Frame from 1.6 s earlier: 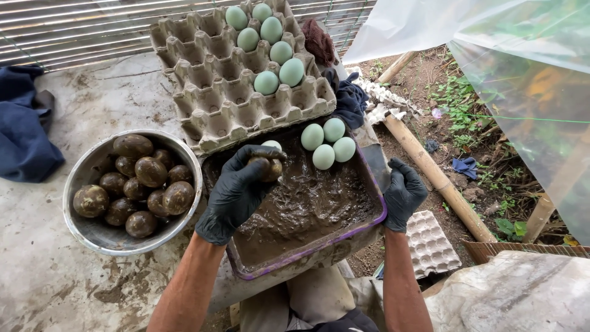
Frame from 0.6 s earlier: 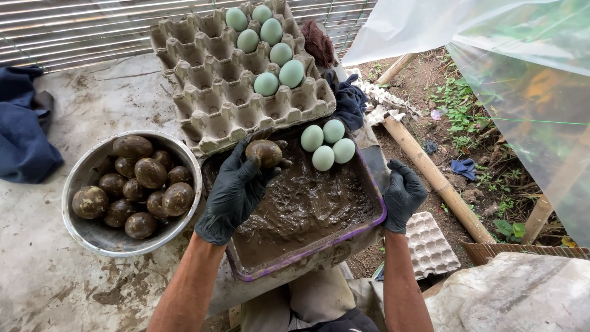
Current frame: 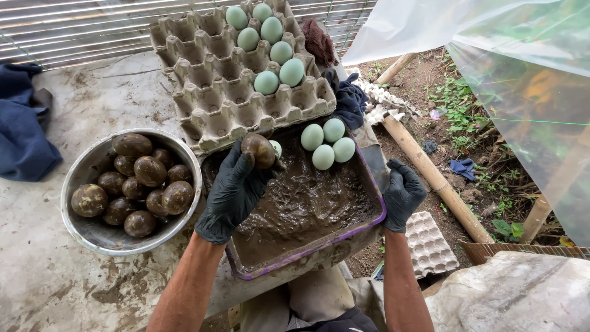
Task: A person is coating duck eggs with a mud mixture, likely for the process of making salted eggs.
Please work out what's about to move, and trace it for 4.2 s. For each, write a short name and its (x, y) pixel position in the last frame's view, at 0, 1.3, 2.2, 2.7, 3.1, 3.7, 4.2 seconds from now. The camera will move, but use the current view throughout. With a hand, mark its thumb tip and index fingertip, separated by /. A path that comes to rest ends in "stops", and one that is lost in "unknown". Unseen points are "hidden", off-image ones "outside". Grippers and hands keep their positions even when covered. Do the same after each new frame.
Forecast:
mud-coated duck egg: (258, 151) (263, 154) (263, 155) (267, 151) (267, 157) (231, 143) (260, 147)
left hand: (252, 152)/(262, 133) (259, 152)/(254, 144) (271, 163)/(266, 139) (269, 158)/(264, 129) (268, 153)/(272, 143) (215, 139)/(223, 122) (257, 152)/(259, 134)

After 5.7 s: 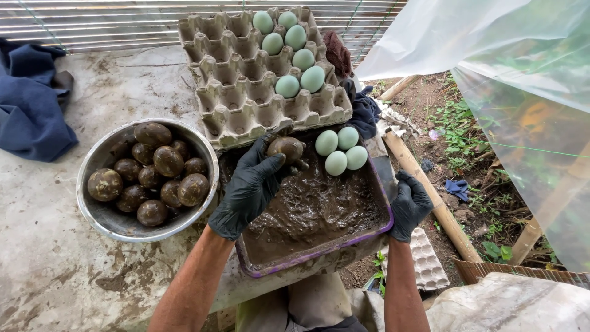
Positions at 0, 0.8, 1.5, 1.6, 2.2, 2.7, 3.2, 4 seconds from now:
mud-coated duck egg: (285, 150) (290, 152) (286, 154) (285, 157) (284, 158) (214, 153) (115, 153) (121, 146)
left hand: (285, 154)/(286, 130) (284, 157)/(286, 137) (270, 148)/(278, 133) (276, 150)/(280, 134) (290, 160)/(288, 134) (239, 160)/(218, 126) (130, 151)/(118, 139) (115, 138)/(107, 128)

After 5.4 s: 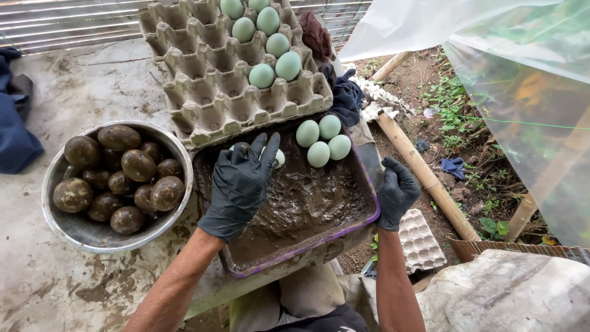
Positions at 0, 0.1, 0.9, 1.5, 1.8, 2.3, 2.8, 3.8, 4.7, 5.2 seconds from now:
duck egg: (274, 158) (274, 160) (270, 170) (272, 169) (265, 173) (268, 174) (260, 165) (263, 160) (259, 157) (247, 164)
left hand: (267, 165)/(278, 138) (265, 168)/(281, 142) (272, 192)/(286, 168) (280, 180)/(287, 152) (289, 175)/(290, 166) (271, 153)/(275, 152) (288, 172)/(277, 149) (290, 173)/(279, 142) (283, 168)/(271, 136) (253, 140)/(265, 144)

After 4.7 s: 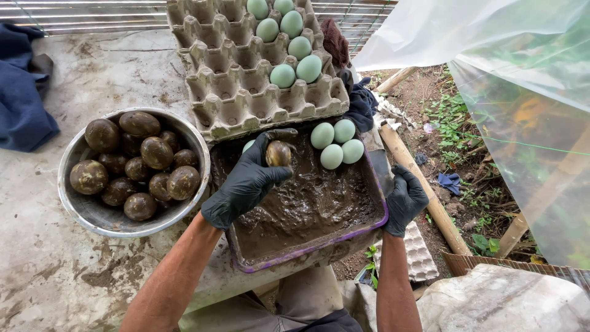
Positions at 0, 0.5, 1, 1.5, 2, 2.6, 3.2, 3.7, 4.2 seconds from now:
duck egg: (278, 155) (268, 160) (263, 144) (245, 127) (182, 118) (181, 138) stops
left hand: (299, 168)/(288, 136) (272, 138)/(282, 143) (264, 134)/(269, 131) (247, 120)/(242, 103) (206, 122)/(187, 100) (196, 145)/(189, 117) (181, 118)/(188, 110) (288, 165)/(304, 158) (281, 159)/(294, 142)

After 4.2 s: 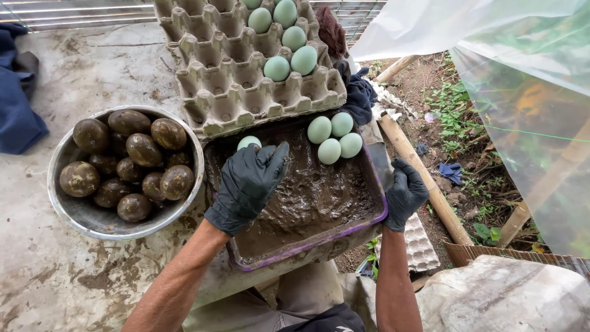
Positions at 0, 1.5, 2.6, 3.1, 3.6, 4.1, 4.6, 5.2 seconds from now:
duck egg: (249, 148) (249, 148) (249, 148) (249, 148) (249, 148) (249, 148) (249, 148) (258, 157)
left hand: (276, 157)/(289, 139) (256, 147)/(271, 126) (261, 160)/(264, 137) (263, 158)/(266, 135) (259, 161)/(263, 137) (362, 168)/(410, 162) (299, 151)/(331, 119) (257, 164)/(261, 134)
right hand: (397, 171)/(396, 161) (379, 62)/(368, 63) (370, 76)/(366, 83) stops

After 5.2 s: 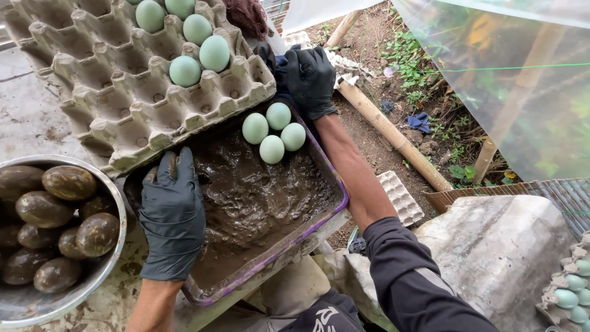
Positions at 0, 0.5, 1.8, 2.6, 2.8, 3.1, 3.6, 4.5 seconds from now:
duck egg: (188, 175) (199, 179) (205, 201) (195, 200) (184, 203) (195, 194) (185, 190) (178, 187)
left hand: (189, 182)/(182, 149) (203, 188)/(201, 159) (216, 186)/(225, 188) (209, 185)/(219, 186) (176, 176)/(204, 180) (185, 173)/(196, 173) (199, 180)/(199, 164) (187, 185)/(182, 163)

